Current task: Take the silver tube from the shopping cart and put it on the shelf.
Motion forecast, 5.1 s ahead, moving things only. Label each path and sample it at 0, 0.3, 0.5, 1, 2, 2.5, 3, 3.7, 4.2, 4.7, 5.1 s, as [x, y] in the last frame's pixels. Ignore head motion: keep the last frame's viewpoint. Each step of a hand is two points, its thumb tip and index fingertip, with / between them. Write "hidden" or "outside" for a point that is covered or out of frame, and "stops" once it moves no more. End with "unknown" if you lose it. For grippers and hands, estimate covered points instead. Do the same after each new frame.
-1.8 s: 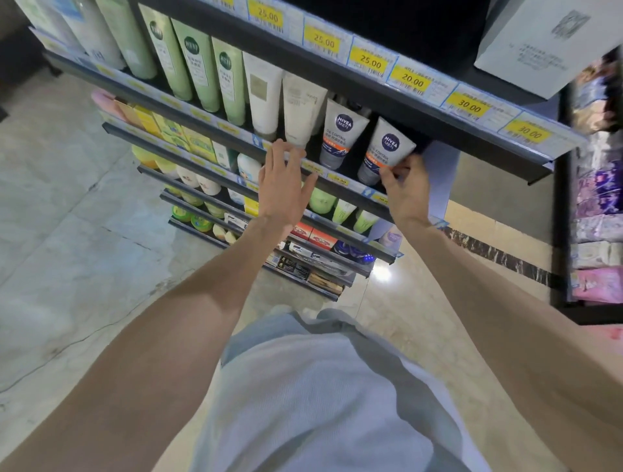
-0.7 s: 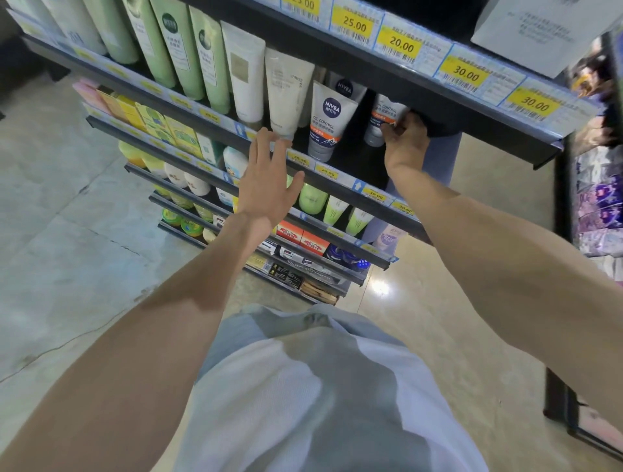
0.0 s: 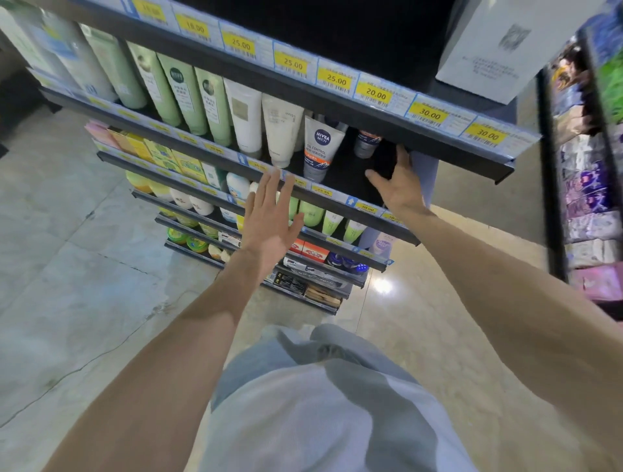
left hand: [299, 211]/[287, 174] [349, 232]/[343, 195] [398, 264]/[396, 229] [598, 448]/[594, 404] outside outside outside outside outside outside outside
right hand: [368, 171]/[396, 148] [390, 229]/[423, 193] [433, 282]/[472, 244] outside outside outside outside outside outside outside outside

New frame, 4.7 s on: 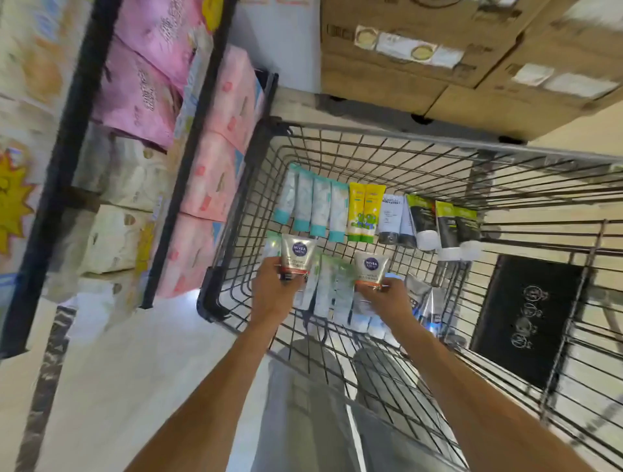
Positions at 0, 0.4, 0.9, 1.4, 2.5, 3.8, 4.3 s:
silver Nivea tube with orange band: [368, 275] [366, 279] outside outside outside outside outside
silver Nivea tube with orange band: [296, 261] [275, 299] outside outside outside outside outside
left hand: [305, 276]/[291, 265] [290, 323]/[269, 303] outside outside outside outside outside
right hand: [356, 288]/[363, 288] [357, 301]/[373, 285] outside outside outside outside outside

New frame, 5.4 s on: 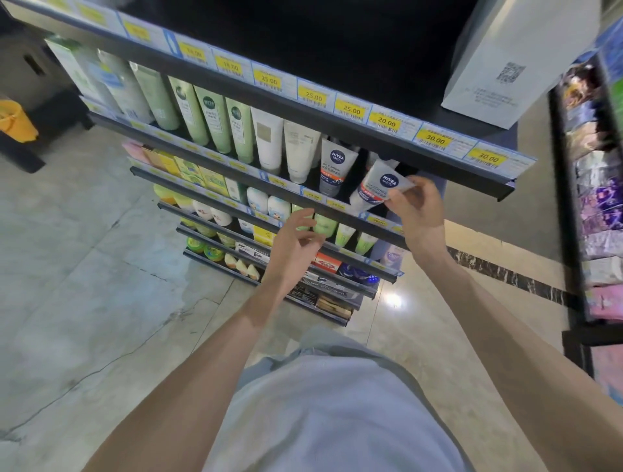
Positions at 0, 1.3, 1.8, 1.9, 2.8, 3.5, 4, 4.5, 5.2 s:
left hand: [322, 235]/[313, 211] [308, 238]/[307, 217] [386, 292]/[389, 258] [412, 313]/[419, 276] outside outside outside outside outside
right hand: [390, 194]/[401, 183] [375, 208]/[400, 189] [423, 316]/[460, 283] [444, 339]/[485, 307] outside outside outside outside outside

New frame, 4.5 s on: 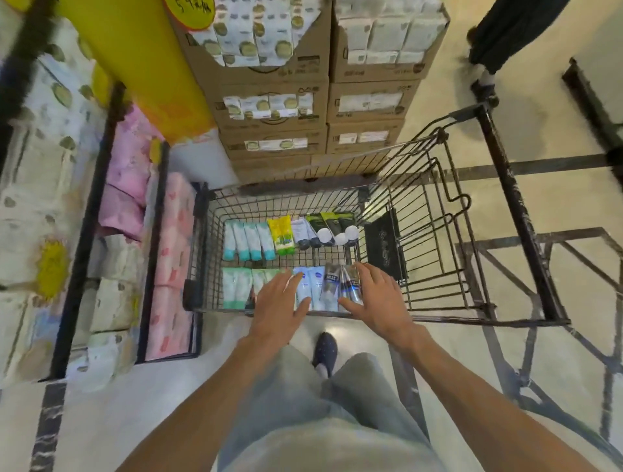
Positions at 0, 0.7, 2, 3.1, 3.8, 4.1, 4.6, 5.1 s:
silver MEN tube with blue band: [331, 286] [331, 286] [331, 282] [299, 277] [299, 277] [296, 269] [280, 256] [229, 322]
silver MEN tube with blue band: [349, 285] [349, 285] [349, 285] [348, 283] [336, 281] [339, 269] [327, 242] [261, 277]
left hand: [307, 295]/[299, 270] [310, 258]/[305, 245] [330, 281]/[325, 275] [301, 280]/[294, 272] [301, 282]/[294, 273] [297, 277]/[291, 266] [286, 270]/[273, 257] [253, 332]/[229, 331]
right hand: [339, 299]/[356, 264] [340, 263]/[358, 241] [340, 282]/[353, 270] [342, 297]/[347, 294] [331, 285]/[338, 285] [337, 272]/[341, 276] [327, 256]/[333, 252] [277, 288]/[272, 281]

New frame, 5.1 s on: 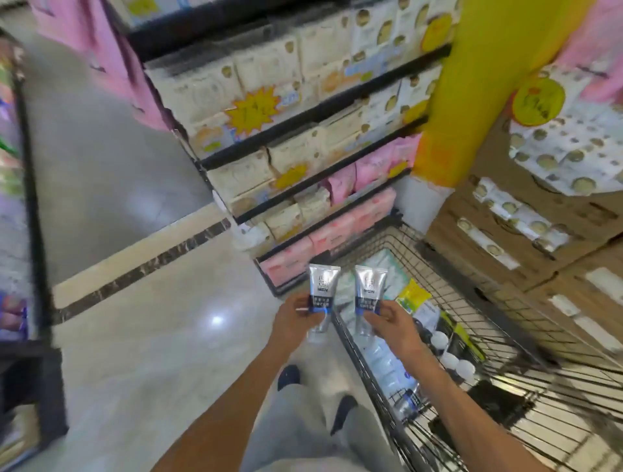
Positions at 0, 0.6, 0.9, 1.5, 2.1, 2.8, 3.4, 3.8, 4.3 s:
silver MEN tube with blue band: [321, 297] [53, 457] outside outside outside hidden hidden hidden outside
silver MEN tube with blue band: [367, 299] [133, 381] outside outside outside outside hidden hidden outside
left hand: [325, 319]/[316, 300] [98, 453]/[72, 446] outside outside outside unknown
right hand: [367, 317]/[370, 309] [148, 397]/[153, 380] outside outside outside outside unknown

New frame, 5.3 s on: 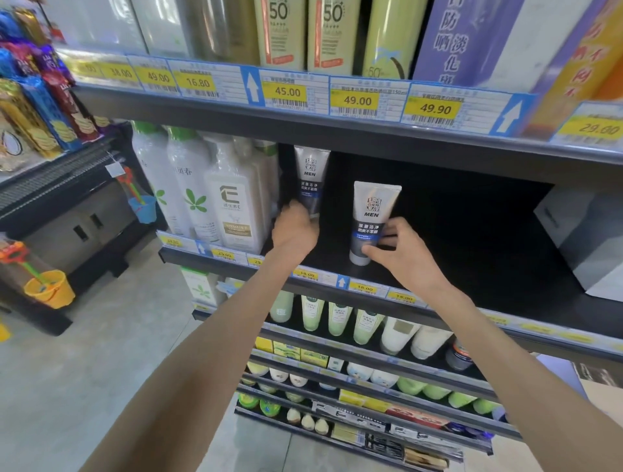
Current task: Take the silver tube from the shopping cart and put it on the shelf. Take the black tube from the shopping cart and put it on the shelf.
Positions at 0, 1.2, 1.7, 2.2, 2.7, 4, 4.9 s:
silver MEN tube with blue band: [311, 181] [313, 154] [313, 154] [313, 154] hidden hidden hidden
silver MEN tube with blue band: [369, 222] [306, 195] [306, 197] [306, 197] hidden hidden hidden
left hand: [313, 218]/[298, 212] [293, 260]/[286, 259] [325, 276]/[321, 257] [595, 427]/[576, 375] outside unknown
right hand: [364, 249]/[375, 226] [302, 222]/[315, 209] [347, 250]/[371, 213] outside outside unknown

